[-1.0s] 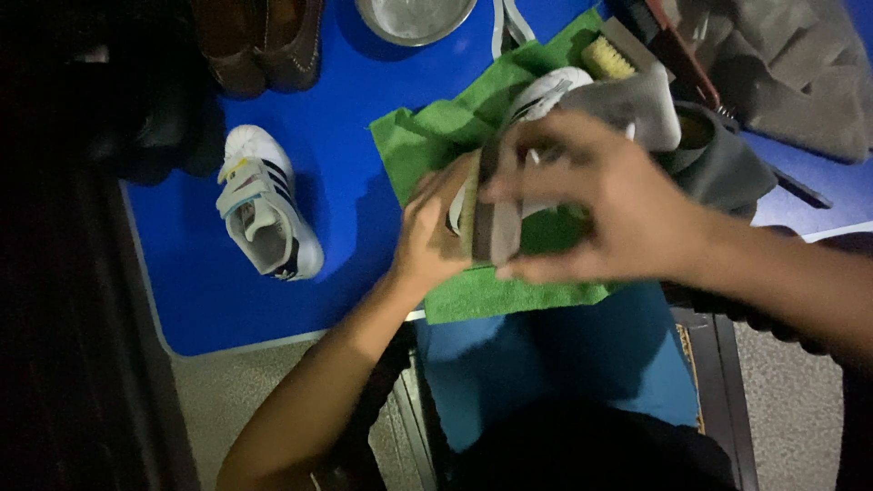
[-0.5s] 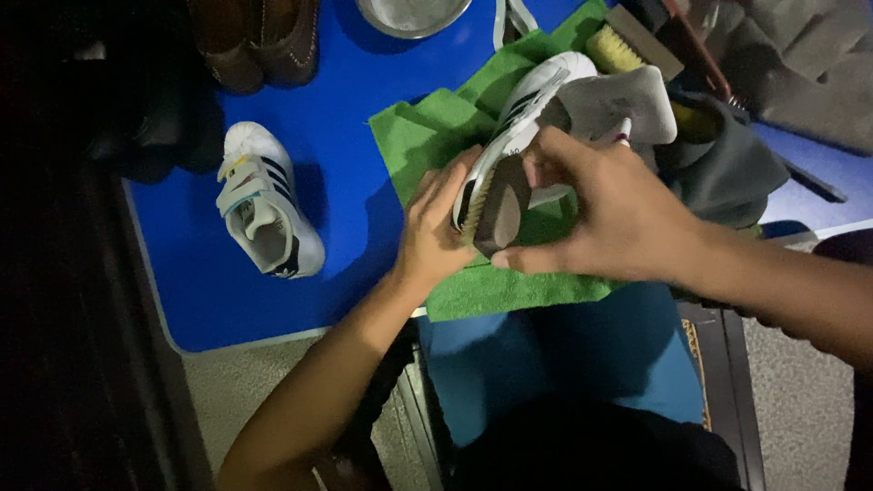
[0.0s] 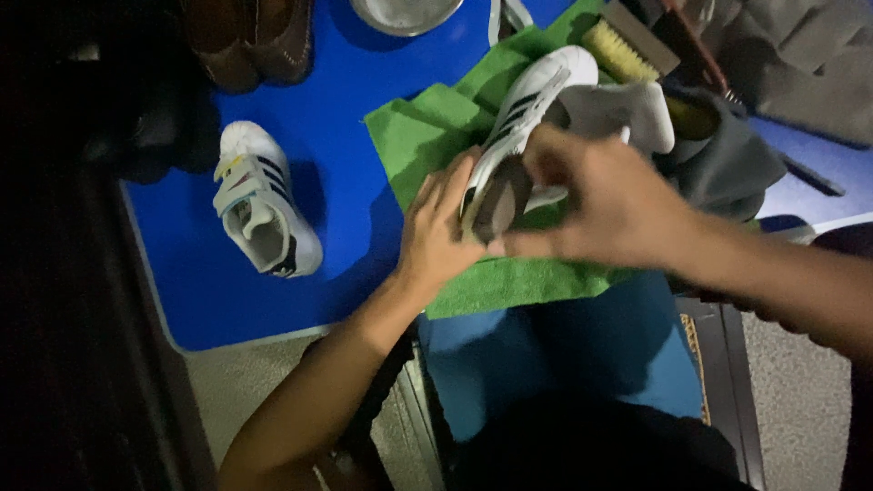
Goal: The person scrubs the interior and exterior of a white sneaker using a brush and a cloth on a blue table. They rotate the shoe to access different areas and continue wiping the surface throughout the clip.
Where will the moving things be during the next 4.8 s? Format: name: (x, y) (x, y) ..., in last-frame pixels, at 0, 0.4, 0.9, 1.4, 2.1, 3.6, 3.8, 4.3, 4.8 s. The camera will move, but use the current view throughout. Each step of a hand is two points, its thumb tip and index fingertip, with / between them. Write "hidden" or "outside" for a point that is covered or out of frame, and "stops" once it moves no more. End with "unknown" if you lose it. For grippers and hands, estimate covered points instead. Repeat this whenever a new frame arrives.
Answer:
dark wooden scrub brush: (496, 199) (499, 186) (501, 185) (499, 178) (519, 192) (530, 193) (527, 202) (522, 190) (521, 202)
left hand: (494, 218)/(469, 157) (495, 219)/(477, 159) (504, 227)/(474, 157) (508, 229)/(474, 156) (496, 233)/(471, 156) (486, 221)/(480, 158) stops
right hand: (503, 242)/(541, 180) (500, 248)/(542, 188) (505, 242)/(534, 194) (502, 230)/(541, 170) (522, 261)/(534, 195) (530, 255)/(543, 183) (526, 253)/(545, 194) (522, 251)/(544, 193) (520, 258)/(547, 196)

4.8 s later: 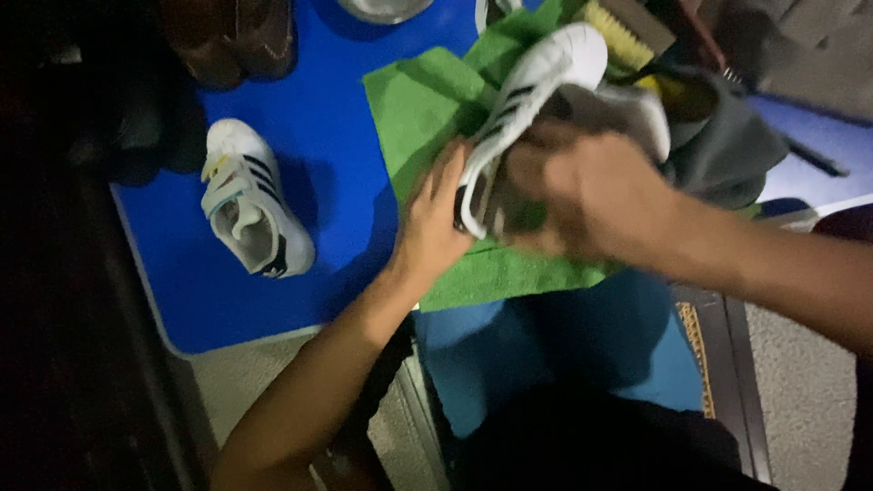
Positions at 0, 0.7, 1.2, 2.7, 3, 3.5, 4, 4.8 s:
dark wooden scrub brush: (507, 188) (516, 191) (522, 188) (508, 201) (497, 152) (502, 117) (492, 124) (494, 137)
left hand: (475, 213)/(463, 139) (470, 212)/(469, 142) (470, 207)/(467, 140) (475, 220)/(463, 143) (489, 214)/(460, 142) (497, 212)/(456, 142) (498, 215)/(453, 145) (505, 225)/(460, 160)
right hand: (507, 246)/(534, 181) (519, 250)/(557, 198) (523, 249)/(545, 179) (509, 248)/(525, 195) (495, 234)/(504, 172) (483, 187)/(500, 105) (488, 179)/(486, 125) (505, 184)/(519, 108)

